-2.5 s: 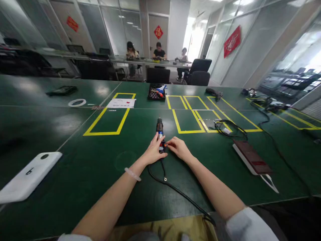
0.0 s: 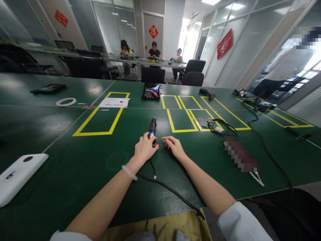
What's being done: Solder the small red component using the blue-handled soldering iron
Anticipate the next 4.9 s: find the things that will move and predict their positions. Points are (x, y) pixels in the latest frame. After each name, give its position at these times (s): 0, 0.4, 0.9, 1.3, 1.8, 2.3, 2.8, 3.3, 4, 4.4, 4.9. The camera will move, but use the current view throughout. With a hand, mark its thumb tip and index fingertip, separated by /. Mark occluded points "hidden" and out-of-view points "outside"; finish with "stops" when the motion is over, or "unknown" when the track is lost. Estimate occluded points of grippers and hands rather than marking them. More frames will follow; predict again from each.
blue and black corded soldering iron: (152, 133) (128, 132) (86, 130) (74, 131) (76, 129) (74, 134) stops
left hand: (159, 145)/(157, 140) (133, 145)/(133, 140) (91, 142)/(87, 138) (79, 143)/(71, 138) (79, 132)/(72, 131) (159, 146)/(159, 144) (159, 149)/(160, 143) (158, 148)/(158, 147) (159, 148)/(161, 145) (158, 147)/(160, 145) (152, 140)/(154, 135)
right hand: (166, 140)/(162, 139) (167, 141)/(163, 140) (167, 140)/(164, 141) (167, 141)/(164, 141) (166, 140)/(163, 141) (164, 141)/(161, 141) (159, 149)/(158, 146) (160, 149)/(159, 146) (161, 143)/(161, 146) (160, 146)/(159, 145) (162, 145)/(162, 143)

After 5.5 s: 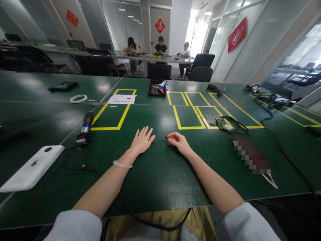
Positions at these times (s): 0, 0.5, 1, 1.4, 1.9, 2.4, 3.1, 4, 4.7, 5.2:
blue and black corded soldering iron: (86, 128) (86, 128) (85, 124) (92, 126) (153, 130) (160, 130) (161, 130) (132, 127) (102, 127) (99, 128)
left hand: (155, 137)/(153, 129) (157, 167)/(166, 160) (98, 137)/(91, 127) (101, 137)/(97, 130) (158, 147)/(157, 135) (167, 148)/(165, 136) (167, 146)/(166, 137) (134, 140)/(135, 132) (106, 140)/(103, 132) (104, 138)/(98, 139)
right hand: (168, 140)/(168, 137) (169, 139)/(169, 137) (169, 139)/(169, 137) (168, 140)/(168, 137) (168, 143)/(168, 141) (167, 145)/(167, 142) stops

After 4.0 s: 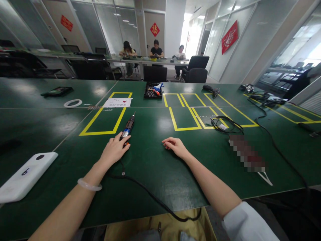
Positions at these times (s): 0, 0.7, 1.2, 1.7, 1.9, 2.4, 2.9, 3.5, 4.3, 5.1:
blue and black corded soldering iron: (127, 131) (96, 132) (93, 133) (94, 135) (94, 135) (94, 135) (94, 135) (94, 135) (99, 133) (153, 136)
left hand: (130, 144)/(130, 136) (100, 145)/(98, 137) (98, 144)/(93, 144) (130, 137)/(129, 137) (154, 138)/(155, 139) (158, 141)/(157, 143) (157, 146)/(156, 143) (156, 146)/(155, 143) (110, 144)/(102, 136) (160, 151)/(157, 137)
right hand: (165, 143)/(162, 143) (164, 143)/(161, 144) (164, 144)/(161, 144) (162, 142)/(160, 144) (161, 140)/(159, 142) (158, 146)/(159, 143) (158, 146)/(159, 143) (159, 146)/(159, 143) (159, 145)/(159, 143) (161, 147)/(161, 144)

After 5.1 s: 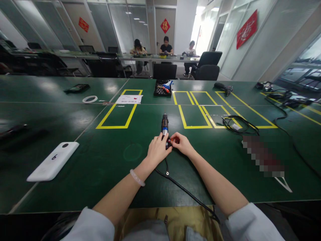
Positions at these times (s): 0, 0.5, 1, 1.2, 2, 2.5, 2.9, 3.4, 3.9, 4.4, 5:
blue and black corded soldering iron: (165, 131) (164, 130) (159, 130) (145, 129) (107, 128) stops
left hand: (170, 147)/(167, 133) (172, 144)/(168, 134) (162, 143)/(161, 133) (146, 142)/(146, 133) (108, 139)/(104, 139) (168, 139)/(169, 135) (167, 138)/(167, 142) (168, 144)/(167, 140) (167, 144)/(167, 141) (160, 139)/(161, 135) (109, 147)/(104, 136)

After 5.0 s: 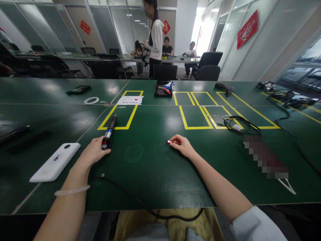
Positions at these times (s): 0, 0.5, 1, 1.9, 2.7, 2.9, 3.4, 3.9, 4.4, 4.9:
blue and black corded soldering iron: (109, 132) (149, 131) (164, 132) (163, 132) (111, 133) (107, 134) stops
left hand: (111, 148)/(105, 137) (153, 148)/(148, 138) (171, 150)/(164, 135) (169, 144)/(162, 131) (113, 145)/(108, 135) (109, 145)/(103, 136) (109, 141)/(104, 142) (171, 141)/(172, 137) (171, 143)/(169, 143) (171, 146)/(169, 143)

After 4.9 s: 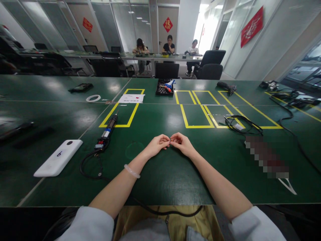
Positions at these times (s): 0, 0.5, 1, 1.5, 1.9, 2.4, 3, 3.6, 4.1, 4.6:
blue and black corded soldering iron: (107, 131) (107, 131) (107, 131) (107, 131) (107, 132) (125, 129) (165, 129) (165, 129) (165, 127) (153, 129)
left hand: (171, 144)/(169, 141) (170, 144)/(168, 141) (170, 141)/(167, 141) (153, 132)/(155, 130) (109, 147)/(100, 135) (130, 145)/(124, 136) (171, 146)/(165, 133) (171, 146)/(166, 132) (173, 139)/(165, 128) (158, 141)/(152, 129)
right hand: (171, 143)/(171, 139) (170, 145)/(170, 140) (170, 145)/(170, 143) (170, 143)/(170, 140) (170, 143)/(170, 140) (171, 142)/(171, 140) (174, 140)/(174, 138) (173, 141)/(170, 139) (176, 142)/(169, 138) (177, 141)/(171, 135)

